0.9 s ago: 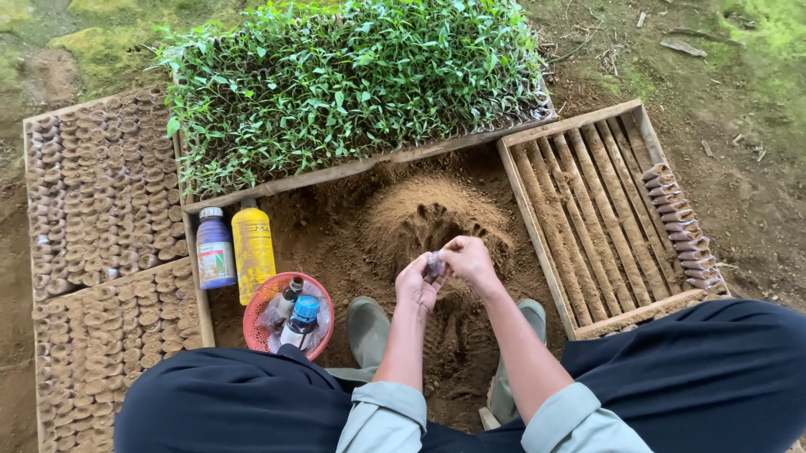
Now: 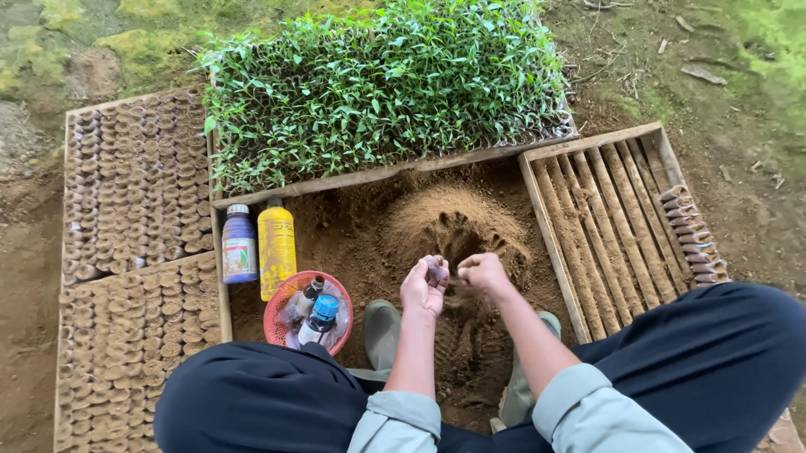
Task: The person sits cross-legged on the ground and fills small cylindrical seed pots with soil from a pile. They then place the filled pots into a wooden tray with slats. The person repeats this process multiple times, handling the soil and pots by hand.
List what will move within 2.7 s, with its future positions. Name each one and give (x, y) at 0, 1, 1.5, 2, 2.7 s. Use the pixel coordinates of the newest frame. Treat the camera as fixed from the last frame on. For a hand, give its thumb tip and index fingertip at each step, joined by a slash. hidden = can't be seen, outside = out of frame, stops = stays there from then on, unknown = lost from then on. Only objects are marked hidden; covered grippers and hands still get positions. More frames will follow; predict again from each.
right hand: (461, 272)/(459, 266) (455, 263)/(447, 252) (454, 267)/(439, 259) (451, 264)/(445, 259) (466, 255)/(464, 251)

